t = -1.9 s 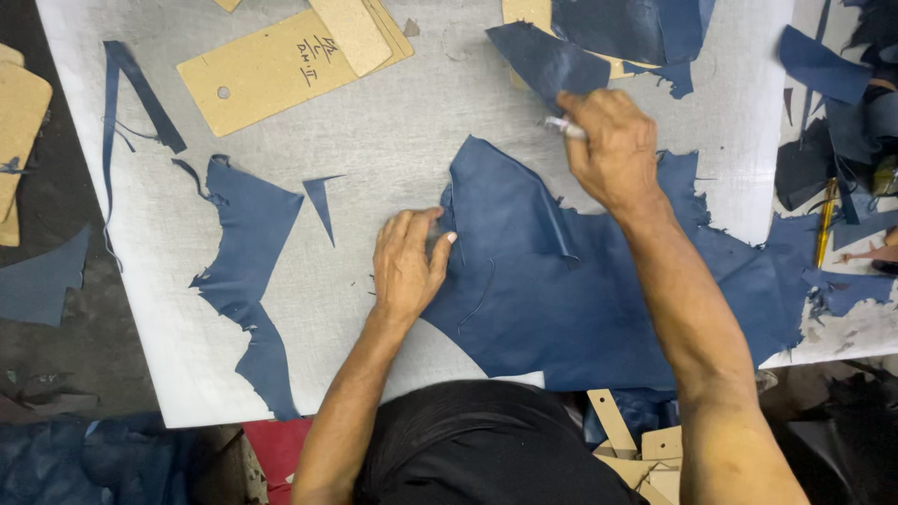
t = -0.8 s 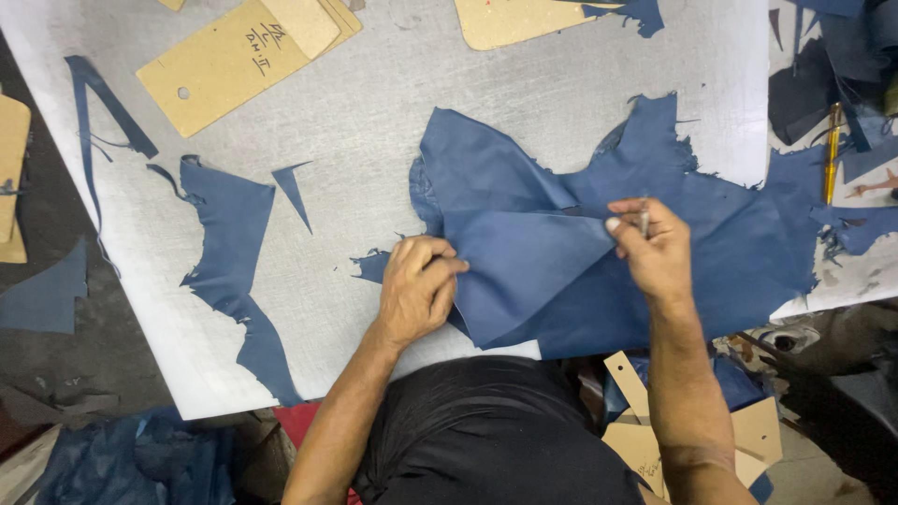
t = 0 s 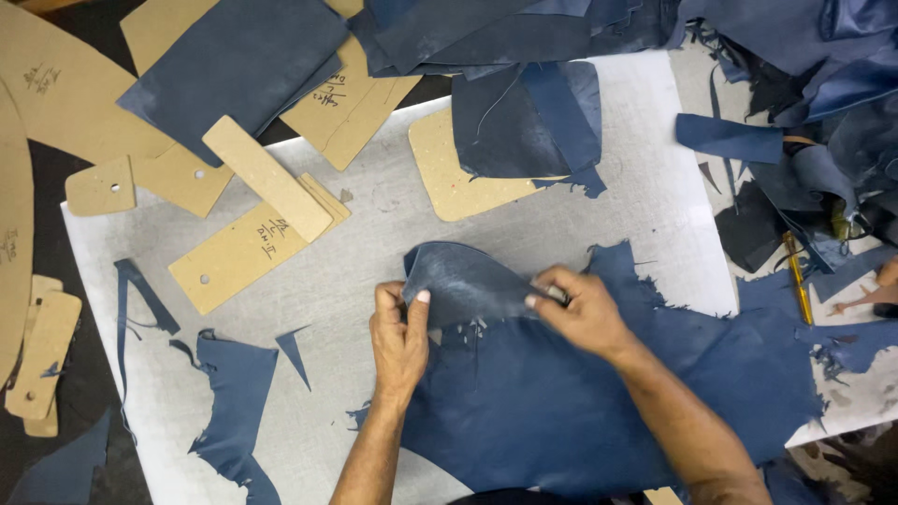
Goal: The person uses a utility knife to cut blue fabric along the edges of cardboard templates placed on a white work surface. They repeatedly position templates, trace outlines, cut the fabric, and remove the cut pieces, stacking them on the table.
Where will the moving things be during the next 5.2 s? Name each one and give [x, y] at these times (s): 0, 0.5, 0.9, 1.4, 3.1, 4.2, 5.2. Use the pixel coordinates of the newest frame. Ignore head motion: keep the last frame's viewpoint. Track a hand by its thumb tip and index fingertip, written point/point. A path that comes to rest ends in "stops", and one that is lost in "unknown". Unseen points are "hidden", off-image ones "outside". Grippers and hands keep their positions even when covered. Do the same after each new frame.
silver utility knife: [550, 293] outside [501, 390] [224, 370] [284, 256] [316, 339] [313, 488]
long cut blue fabric panel: [470, 285] outside hidden hidden hidden hidden hidden
narrow jagged blue fabric offcut: [232, 414] [232, 414] [232, 414] [228, 403] [283, 480] [213, 501] [213, 501]
thin triangular blue sliver: [292, 351] [292, 351] [292, 351] [267, 357] [236, 357] stops
narrow plain cardboard strip: [267, 177] [267, 177] [267, 177] [267, 177] [266, 189] [305, 298] [244, 471]
small cardboard template with hole: [100, 187] [100, 187] [100, 187] [100, 187] [100, 187] [102, 388] [90, 504]
left hand: [423, 289]/[411, 293] [393, 4]/outside [204, 494]/[204, 484] outside [248, 504]/[227, 481] [35, 411]/[18, 394] outside
right hand: [529, 302]/[531, 282] outside [484, 385]/[478, 370] [230, 390]/[231, 367] [290, 270]/[289, 244] [319, 336]/[311, 321] [306, 472]/[293, 460]

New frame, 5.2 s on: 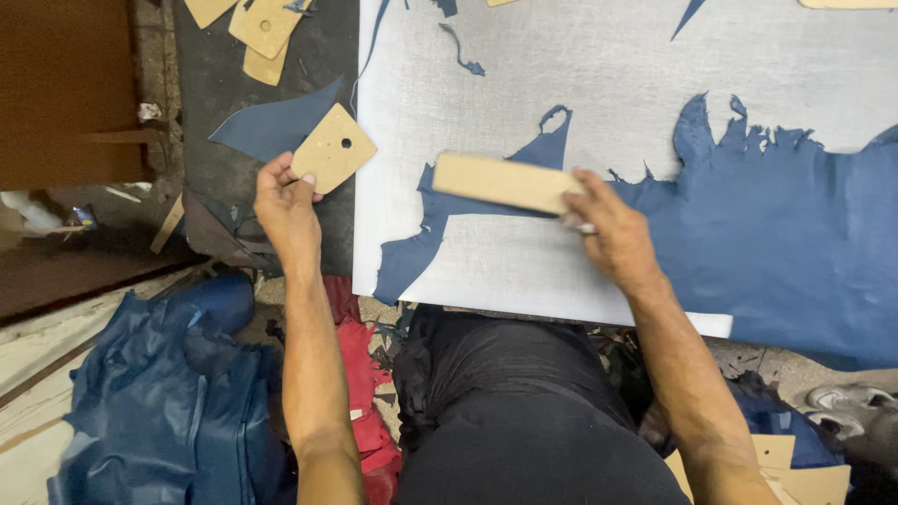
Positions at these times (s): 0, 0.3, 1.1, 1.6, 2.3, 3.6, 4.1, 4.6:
silver utility knife: [581, 224] [677, 192] [556, 174] [520, 168] [616, 192] [544, 214] [576, 222] [625, 231]
narrow plain cardboard strip: [508, 184] [626, 118] [648, 127] stops
small cardboard template with hole: [333, 150] [522, 194] [532, 201] [527, 198] [549, 195] [578, 197] [600, 199] [566, 192]
left hand: [312, 175]/[295, 153] [492, 204]/[488, 174] [570, 267]/[551, 205] [569, 265]/[553, 202] [547, 217]/[563, 187] [587, 168]/[601, 176] [583, 191]/[596, 178] [543, 164]/[567, 156]
right hand: [578, 208]/[573, 191] [663, 191]/[679, 170] [583, 187]/[572, 172] [547, 185]/[530, 159] [625, 211]/[625, 191] [540, 220]/[544, 214] [592, 238]/[575, 219] [638, 246]/[637, 227]

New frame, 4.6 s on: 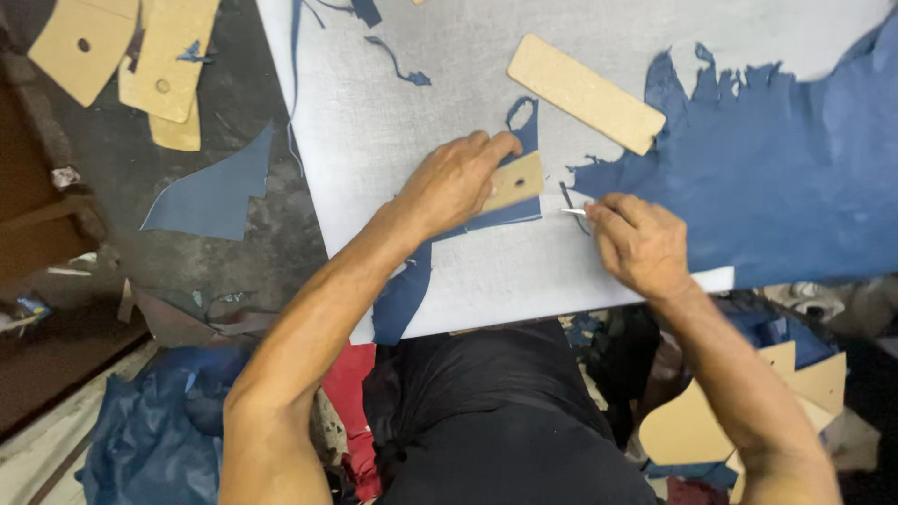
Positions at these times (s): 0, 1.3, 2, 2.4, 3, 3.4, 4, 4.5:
silver utility knife: [581, 212] [522, 252] [726, 378] [770, 310] outside outside outside outside
large ragged blue fabric sheet: [779, 175] [779, 175] [779, 175] [779, 175] [754, 179] [614, 113] [567, 114] [547, 104]
narrow jagged blue fabric offcut: [449, 224] [294, 197] hidden hidden hidden hidden hidden hidden
narrow plain cardboard strip: [585, 94] [585, 94] [585, 94] [421, 5] [408, 15] stops
small cardboard template with hole: [511, 182] [308, 37] stops
left hand: [478, 159]/[502, 145] [253, 187]/[243, 195] [673, 396]/[681, 383] [623, 69]/outside [622, 186]/[597, 181] [407, 209]/[385, 200] [369, 238]/[328, 218] [343, 215]/[317, 206]
right hand: [597, 224]/[591, 206] [529, 267]/[533, 258] [732, 369]/[740, 359] [790, 309]/[801, 293] outside outside outside [829, 123]/[819, 136]

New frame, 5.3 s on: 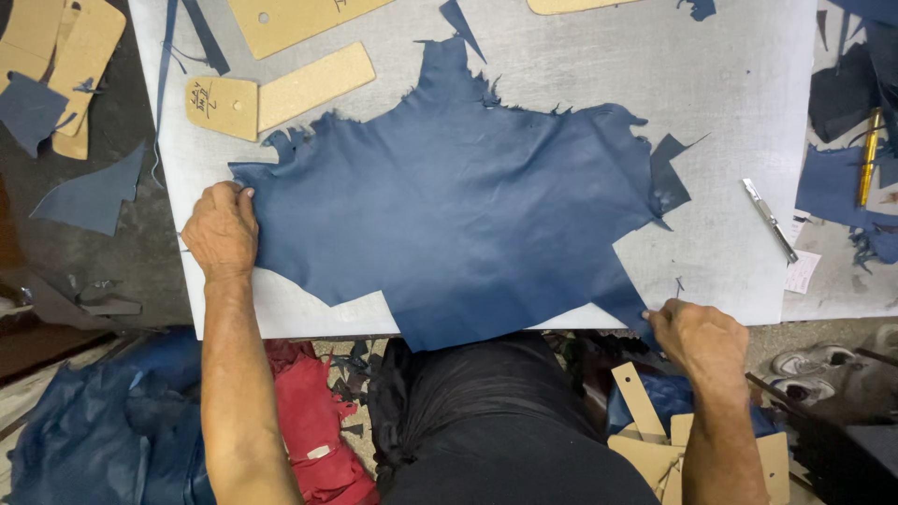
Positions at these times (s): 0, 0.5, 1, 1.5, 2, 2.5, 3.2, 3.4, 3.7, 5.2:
long rectangular labelled cardboard template: [302, 20] [302, 20] [302, 20] [302, 20] [302, 20] [302, 20] [302, 20] [302, 20] [302, 20] [338, 285]
left hand: [245, 191]/[230, 190] [445, 199]/[426, 148] [525, 228]/[504, 164] [468, 254]/[471, 192] [372, 202]/[349, 148] outside outside outside outside [311, 308]/[310, 285]
right hand: [644, 311]/[663, 311] [499, 246]/[505, 184] [689, 168]/[697, 108] [602, 150]/[622, 109] [583, 161]/[610, 113] [548, 141]/[577, 96] [555, 105]/[585, 59] [552, 107]/[583, 62] [556, 130]/[585, 88] [652, 174]/[646, 157]

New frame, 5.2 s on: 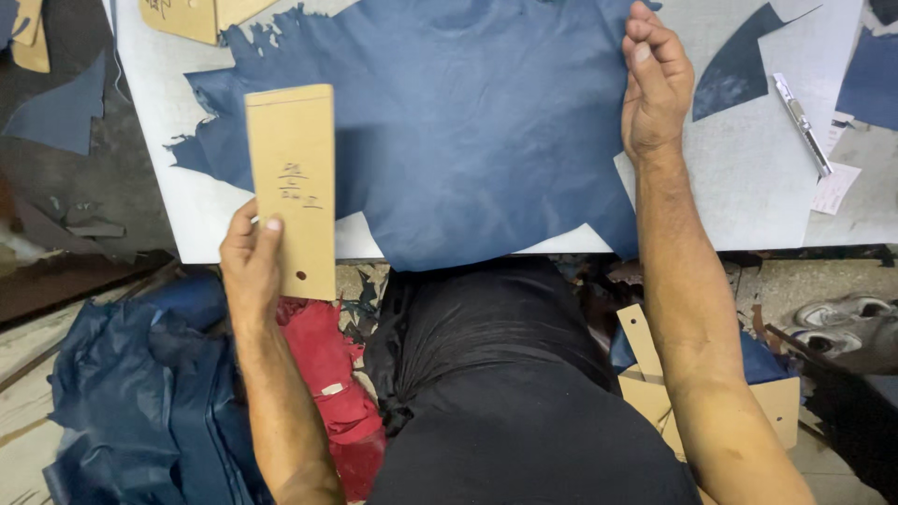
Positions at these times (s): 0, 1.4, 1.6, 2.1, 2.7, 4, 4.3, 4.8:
large ragged blue fabric sheet: [449, 126] [443, 125] [425, 112] [390, 76] stops
long rectangular labelled cardboard template: [293, 189] [364, 171] [364, 171] [364, 171] [446, 240] [474, 168] [479, 165] [489, 171]
left hand: [274, 217]/[275, 196] [221, 130]/[210, 135] [190, 105]/[180, 113] [352, 210]/[341, 188] [402, 287]/[387, 255] [401, 226]/[395, 207] [400, 218]/[393, 201] [398, 219]/[393, 203]
right hand: [641, 49]/[633, 30] [599, 27]/[615, 23] [608, 16]/[619, 16] [509, 203]/[517, 172] [524, 272]/[526, 251] [547, 205]/[566, 172] [551, 198]/[569, 169] [557, 200]/[570, 177]

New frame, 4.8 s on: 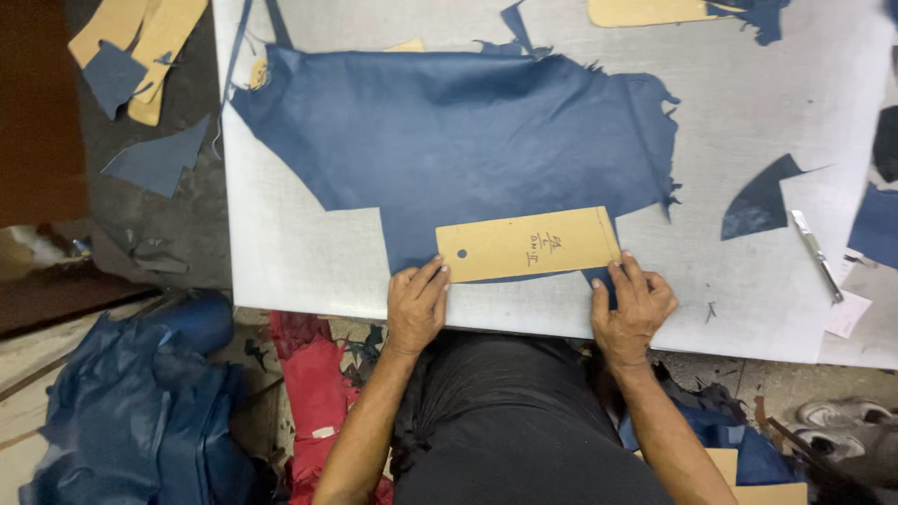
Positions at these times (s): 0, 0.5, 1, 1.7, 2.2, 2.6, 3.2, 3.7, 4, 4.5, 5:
large ragged blue fabric sheet: [477, 140] [477, 140] [477, 140] [477, 140] [510, 146] [502, 126] [355, 154] [355, 154] [504, 117] [583, 67] [583, 67]
long rectangular labelled cardboard template: [528, 244] [535, 270] [585, 288] [771, 252] stops
wide rounded cardboard template: [645, 10] [645, 10] [645, 10] [645, 10] outside outside [739, 135] [745, 169] [745, 214] [698, 215] [662, 218]
left hand: [444, 283]/[444, 268] [455, 334]/[451, 321] [488, 331]/[485, 309] [516, 149]/[507, 94] [482, 95]/[466, 60] [484, 74]/[471, 61] [351, 230]/[316, 194] [350, 114]/[306, 77] [347, 86]/[336, 68] outside outside
right hand: [596, 284]/[611, 265] [602, 282]/[616, 266] [661, 282]/[665, 277] [705, 114]/[714, 91] [749, 12]/outside outside [763, 221]/[771, 206] [762, 241]/[774, 225] [797, 263]/[808, 238] [787, 250]/[809, 230] [735, 250]/[749, 229]

